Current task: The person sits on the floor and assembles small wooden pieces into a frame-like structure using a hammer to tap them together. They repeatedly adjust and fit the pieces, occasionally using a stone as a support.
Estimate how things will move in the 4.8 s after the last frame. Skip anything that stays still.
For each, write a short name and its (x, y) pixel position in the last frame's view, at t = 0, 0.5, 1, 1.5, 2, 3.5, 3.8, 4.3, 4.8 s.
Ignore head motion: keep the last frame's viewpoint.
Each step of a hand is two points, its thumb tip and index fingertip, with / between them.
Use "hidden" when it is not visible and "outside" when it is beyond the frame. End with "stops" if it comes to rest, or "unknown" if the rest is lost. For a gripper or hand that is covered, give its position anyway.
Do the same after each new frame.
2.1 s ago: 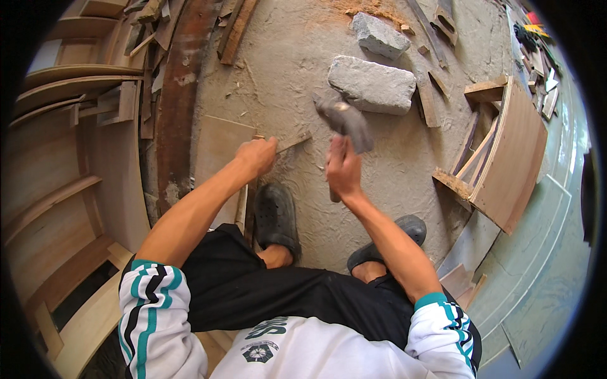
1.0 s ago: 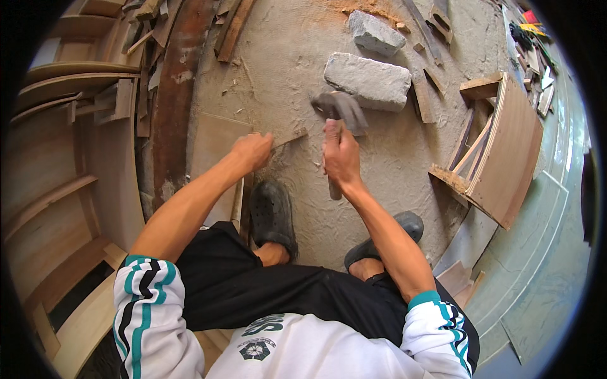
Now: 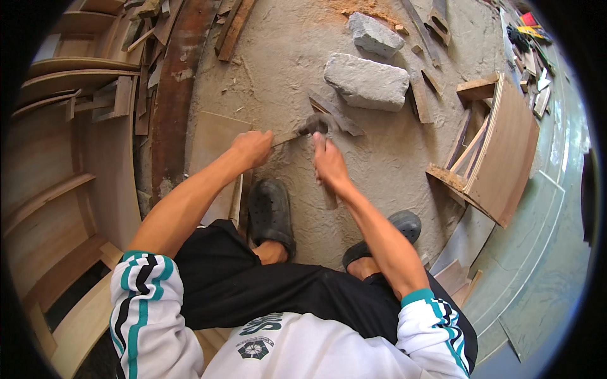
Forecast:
claw hammer with wooden handle: (322, 152) (317, 143) (324, 144) (329, 146) (316, 154) (346, 149) (338, 160) (352, 177) (352, 177)
dark mitred wooden strip: (278, 141) (276, 139) (276, 140) (278, 138) (277, 138) (266, 118) (259, 124) (328, 105) (450, 115)
left hand: (271, 150)/(262, 142) (270, 150)/(260, 142) (269, 149)/(261, 140) (264, 147)/(261, 141) (270, 146)/(262, 138) (281, 130)/(258, 133) (291, 125)/(273, 133) (344, 101)/(334, 132) (443, 61)/(434, 150)
right hand: (317, 132)/(319, 142) (309, 130)/(313, 140) (318, 134)/(318, 142) (320, 131)/(320, 139) (308, 136)/(314, 143) (336, 140)/(339, 151) (325, 159)/(339, 154) (347, 121)/(358, 119) (537, 158)/(540, 114)

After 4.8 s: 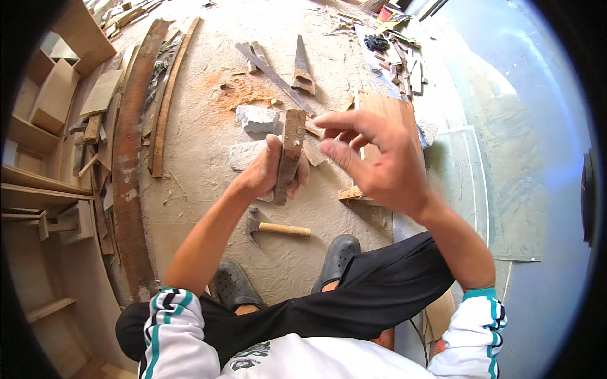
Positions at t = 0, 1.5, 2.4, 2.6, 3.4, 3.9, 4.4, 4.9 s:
dark mitred wooden strip: (289, 157) (342, 141) (239, 155) (215, 168) (259, 124) (284, 130) (285, 133) (287, 140)
dark mitred wooden strip: (248, 195) (248, 195) (248, 195) (248, 195) (280, 91) (325, 108) (328, 116) (324, 139)
left hand: (262, 137)/(301, 181) (355, 137)/(347, 159) (242, 125)/(245, 126) (215, 137)/(218, 137) (274, 95)/(268, 102) (285, 85)/(303, 88) (296, 86)/(309, 87) (310, 101)/(316, 97)
right hand: (328, 145)/(321, 122) (369, 128)/(367, 133) (303, 157)/(311, 163) (269, 195)/(273, 184) (326, 101)/(329, 114) (372, 117)/(362, 118) (376, 122)/(366, 119) (363, 141)/(347, 107)

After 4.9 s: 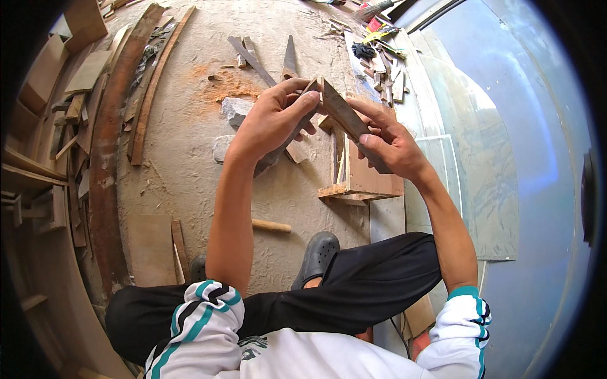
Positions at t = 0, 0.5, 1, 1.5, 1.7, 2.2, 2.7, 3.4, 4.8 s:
dark mitred wooden strip: (289, 131) (294, 135) (292, 151) (289, 157) (291, 159) stops
dark mitred wooden strip: (354, 124) (363, 137) (360, 149) (355, 148) (356, 145) (359, 144) (361, 147) (355, 146) (353, 140)
left hand: (318, 95)/(320, 93) (328, 109)/(328, 111) (326, 115)/(327, 125) (312, 116)/(319, 122) (314, 118)/(324, 120) (315, 119)/(325, 125) (313, 119)/(323, 127) (308, 114)/(319, 126) (320, 121)/(328, 118)
right hand: (362, 137)/(348, 105) (360, 140)/(349, 112) (353, 141)/(340, 119) (349, 142)/(335, 122) (353, 142)/(339, 119) (354, 141)/(341, 122) (350, 140)/(339, 122) (348, 135)/(335, 120) (355, 138)/(343, 118)

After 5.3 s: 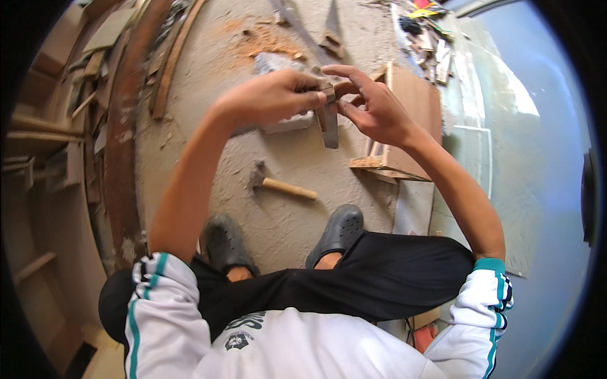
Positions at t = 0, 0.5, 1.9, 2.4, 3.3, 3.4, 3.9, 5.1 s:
dark mitred wooden strip: (280, 112) (210, 144) (250, 152) (254, 150) (282, 133) (282, 133) (282, 133) (274, 134)
dark mitred wooden strip: (327, 118) (234, 147) (253, 138) (275, 107) (290, 119) (283, 125) (292, 116) (293, 115)
left hand: (325, 102)/(321, 99) (248, 138)/(231, 135) (239, 151)/(232, 138) (243, 157)/(241, 146) (269, 137)/(264, 121) (281, 136)/(276, 118) (290, 123)/(286, 111) (270, 135)/(267, 130)
right hand: (338, 104)/(326, 77) (245, 137)/(241, 118) (272, 150)/(276, 141) (292, 133)/(293, 120) (301, 137)/(300, 126) (298, 139)/(296, 128) stops

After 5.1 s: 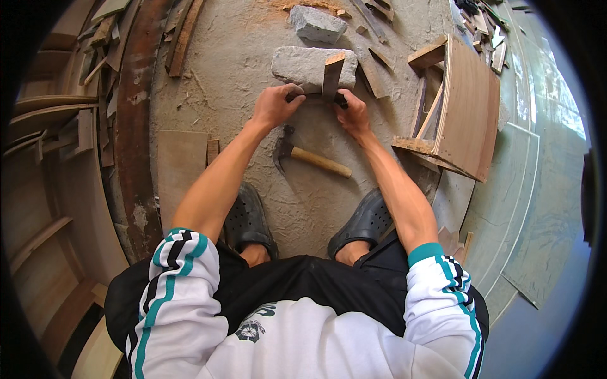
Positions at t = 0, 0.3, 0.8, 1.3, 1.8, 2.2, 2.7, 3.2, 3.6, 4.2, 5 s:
dark mitred wooden strip: (332, 78) (324, 77) (322, 76) (325, 79) (330, 78) (325, 78) (320, 75) (336, 89) (351, 84) (350, 86) (342, 85)
left hand: (303, 97)/(300, 92) (315, 90)/(309, 67) (323, 83)/(317, 64) (325, 89)/(320, 72) (327, 88)/(324, 73) (321, 88)/(317, 72) (318, 88)/(315, 71) (319, 96)/(314, 90) (294, 98)/(286, 90) (296, 106)/(289, 94) (295, 106)/(291, 93)

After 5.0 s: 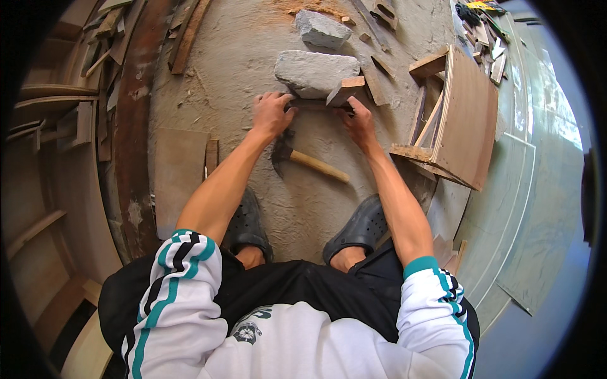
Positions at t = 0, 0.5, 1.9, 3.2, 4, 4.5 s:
dark mitred wooden strip: (345, 91) (337, 82) (333, 77) (337, 98) (338, 96) (327, 99)
right hand: (339, 112)/(342, 99) (335, 113)/(333, 101) (332, 115)/(334, 102) (333, 119)/(330, 107) (330, 119)/(330, 106) (328, 124)/(328, 106)

